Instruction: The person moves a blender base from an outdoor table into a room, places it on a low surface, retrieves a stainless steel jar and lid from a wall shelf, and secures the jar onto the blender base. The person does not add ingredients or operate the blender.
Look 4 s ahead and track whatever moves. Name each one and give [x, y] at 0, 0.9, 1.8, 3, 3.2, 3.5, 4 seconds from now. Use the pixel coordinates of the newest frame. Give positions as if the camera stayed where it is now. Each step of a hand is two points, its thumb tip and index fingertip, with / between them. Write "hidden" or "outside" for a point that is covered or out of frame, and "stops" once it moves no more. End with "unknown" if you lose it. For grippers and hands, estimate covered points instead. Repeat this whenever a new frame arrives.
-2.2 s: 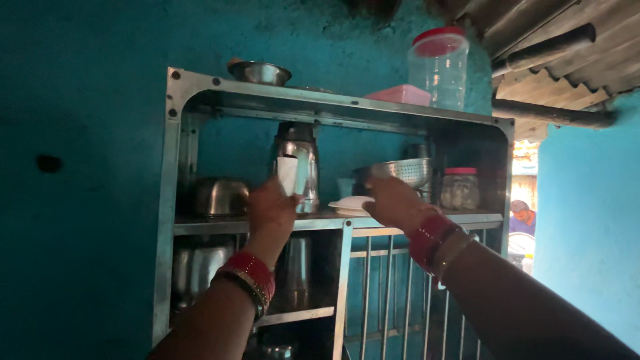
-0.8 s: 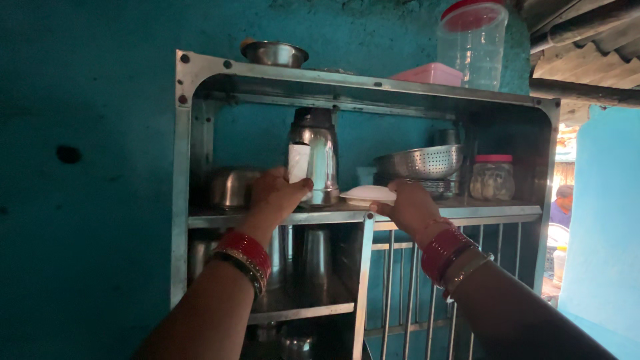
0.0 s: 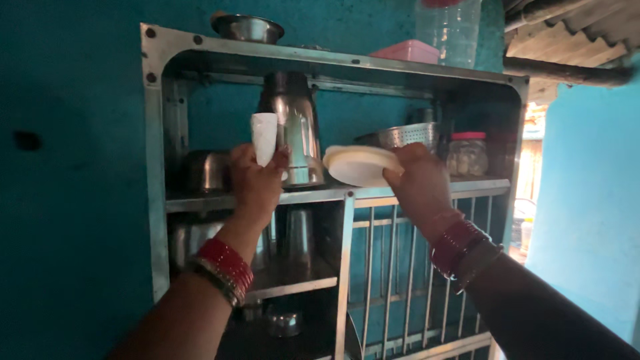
stainless steel blender jar with white handle: [290, 132] [581, 155] outside outside outside outside hidden
white plastic blender lid: [362, 166] outside outside hidden hidden hidden hidden
left hand: [288, 146]/[273, 148] [593, 242]/[522, 205] outside outside outside outside unknown
right hand: [386, 171]/[390, 158] outside unknown

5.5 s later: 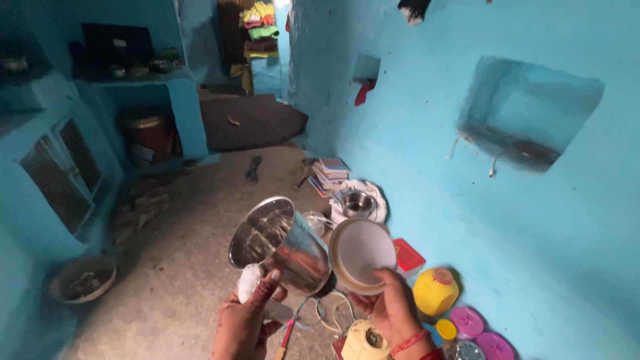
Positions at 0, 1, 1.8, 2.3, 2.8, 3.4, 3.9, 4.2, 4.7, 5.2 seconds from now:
stainless steel blender jar with white handle: [284, 248] [309, 288] [345, 307] [363, 305] [363, 306] [358, 306] [361, 304] [363, 319] [376, 311] [375, 314]
white plastic blender lid: [363, 255] [370, 295] [391, 315] [404, 316] [407, 318] [401, 318] [342, 323] [319, 311] stops
left hand: [274, 277]/[272, 272] [308, 310]/[305, 304] [339, 308]/[333, 304] [357, 304]/[351, 296] [356, 310]/[351, 300] [352, 310]/[335, 291] [332, 325]/[335, 323] [312, 319]/[316, 318] stops
right hand: [378, 268]/[363, 265] [377, 298]/[374, 293] [401, 324]/[395, 315] [414, 325]/[406, 317] [417, 329]/[415, 320] [410, 330]/[414, 322] [359, 330]/[353, 321] [363, 302]/[375, 288] [370, 299]/[385, 271] [390, 311]/[382, 270]

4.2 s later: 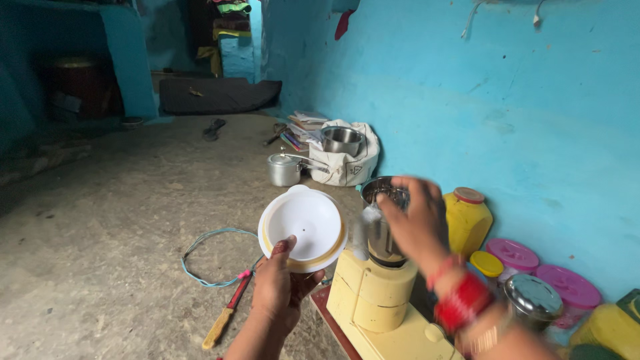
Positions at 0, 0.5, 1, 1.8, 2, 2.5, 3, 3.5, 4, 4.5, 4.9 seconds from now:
stainless steel blender jar with white handle: [382, 222] [400, 221] [400, 220] [392, 217] [387, 222] [393, 235] stops
white plastic blender lid: [303, 229] [308, 235] [310, 239] [310, 241] [311, 239] [318, 236] [320, 237] [350, 253] [369, 284] [366, 283] [355, 277]
left hand: [289, 239]/[298, 244] [294, 240]/[303, 246] [298, 241]/[307, 250] [299, 246]/[307, 253] [303, 244]/[312, 255] [320, 249]/[321, 246] [320, 246]/[317, 245] [341, 271]/[328, 257] [346, 287]/[339, 257] [338, 278]/[332, 262] [325, 270]/[327, 249]
right hand: [378, 196]/[396, 178] [385, 212]/[404, 173] [418, 229]/[398, 176] [412, 228]/[395, 187] [406, 224]/[401, 173] [403, 261]/[423, 206] [420, 259]/[418, 204] [408, 269]/[401, 254] [419, 259]/[395, 255] [406, 271]/[404, 258] [400, 283]/[395, 270]

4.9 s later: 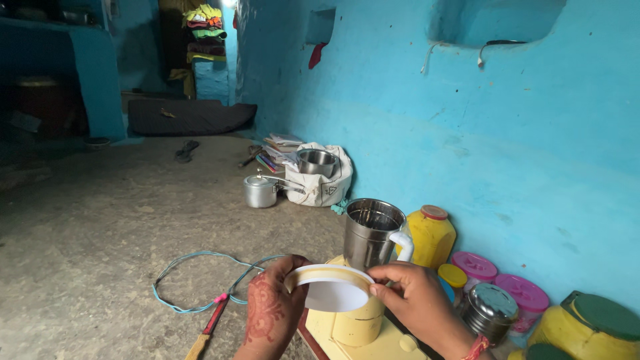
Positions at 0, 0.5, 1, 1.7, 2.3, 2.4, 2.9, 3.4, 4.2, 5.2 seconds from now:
white plastic blender lid: [331, 286] [367, 240] [366, 202] [366, 210] [368, 208] [368, 206] [368, 207] [371, 211] [384, 208] [385, 211]
left hand: [303, 282]/[304, 262] [306, 282]/[273, 232] [296, 266]/[266, 229] [292, 262]/[271, 233] [291, 263]/[273, 236] [291, 262]/[273, 237] [294, 263]/[274, 239] [292, 263]/[275, 240] [291, 262]/[275, 247] [286, 259]/[272, 244]
right hand: [372, 288]/[366, 278] [403, 254]/[405, 241] [394, 208]/[392, 205] [384, 222]/[383, 221] [388, 226]/[384, 222] [388, 225]/[383, 222] [393, 228]/[384, 223] [367, 235]/[375, 205] [390, 238]/[397, 204] [407, 256]/[424, 221]

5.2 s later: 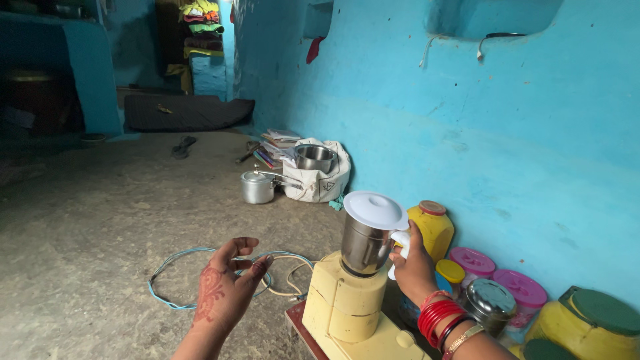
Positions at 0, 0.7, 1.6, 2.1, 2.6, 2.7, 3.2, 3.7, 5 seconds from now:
white plastic blender lid: [375, 210] [375, 210] [361, 206] [357, 209] [358, 208] [358, 210] [354, 208] stops
left hand: [269, 260]/[256, 245] [264, 259]/[250, 244] [258, 258]/[245, 246] [257, 261]/[245, 246] [258, 261]/[245, 248] [260, 259]/[245, 248] [255, 256]/[242, 243] [248, 259]/[237, 248] [252, 262]/[241, 251]
right hand: [394, 255]/[411, 220] [384, 249]/[407, 211] [387, 225]/[385, 222] [385, 229]/[389, 223] [383, 230]/[387, 226] [384, 230]/[388, 226] [380, 236]/[378, 218] [388, 212]/[387, 208] [358, 223]/[362, 198]

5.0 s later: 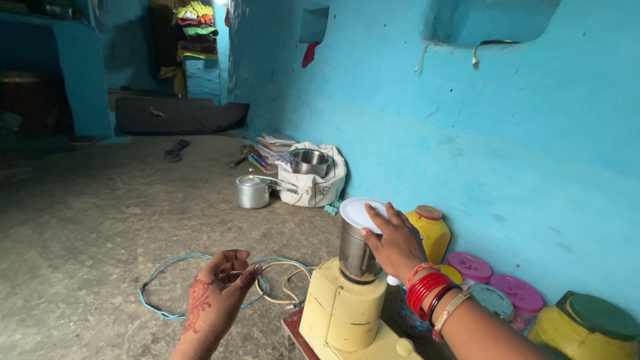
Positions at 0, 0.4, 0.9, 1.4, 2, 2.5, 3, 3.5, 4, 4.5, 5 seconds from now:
stainless steel blender jar with white handle: [358, 248] [358, 248] [358, 248] [358, 248] [358, 248] [358, 248] [358, 248] [325, 245] [320, 244] stops
white plastic blender lid: [365, 213] [368, 212] [368, 217] [369, 221] [365, 220] [365, 220] [365, 220] [332, 212] [325, 211] stops
left hand: [256, 269]/[245, 257] [260, 270]/[250, 256] [261, 267]/[252, 254] [261, 261]/[251, 249] [256, 253]/[246, 240] [258, 264]/[242, 245] [274, 302]/[260, 278] [294, 343]/[284, 314] [307, 335]/[294, 286] [286, 332]/[299, 284] [284, 327]/[299, 284]
right hand: [364, 230]/[368, 205] [361, 229]/[369, 205] [361, 250]/[366, 210] [362, 268]/[372, 215] [356, 272]/[364, 226] [380, 277]/[401, 244] [363, 270]/[381, 245] [344, 272]/[355, 259] [351, 269]/[360, 247] [350, 269]/[360, 250] [335, 272]/[344, 262]

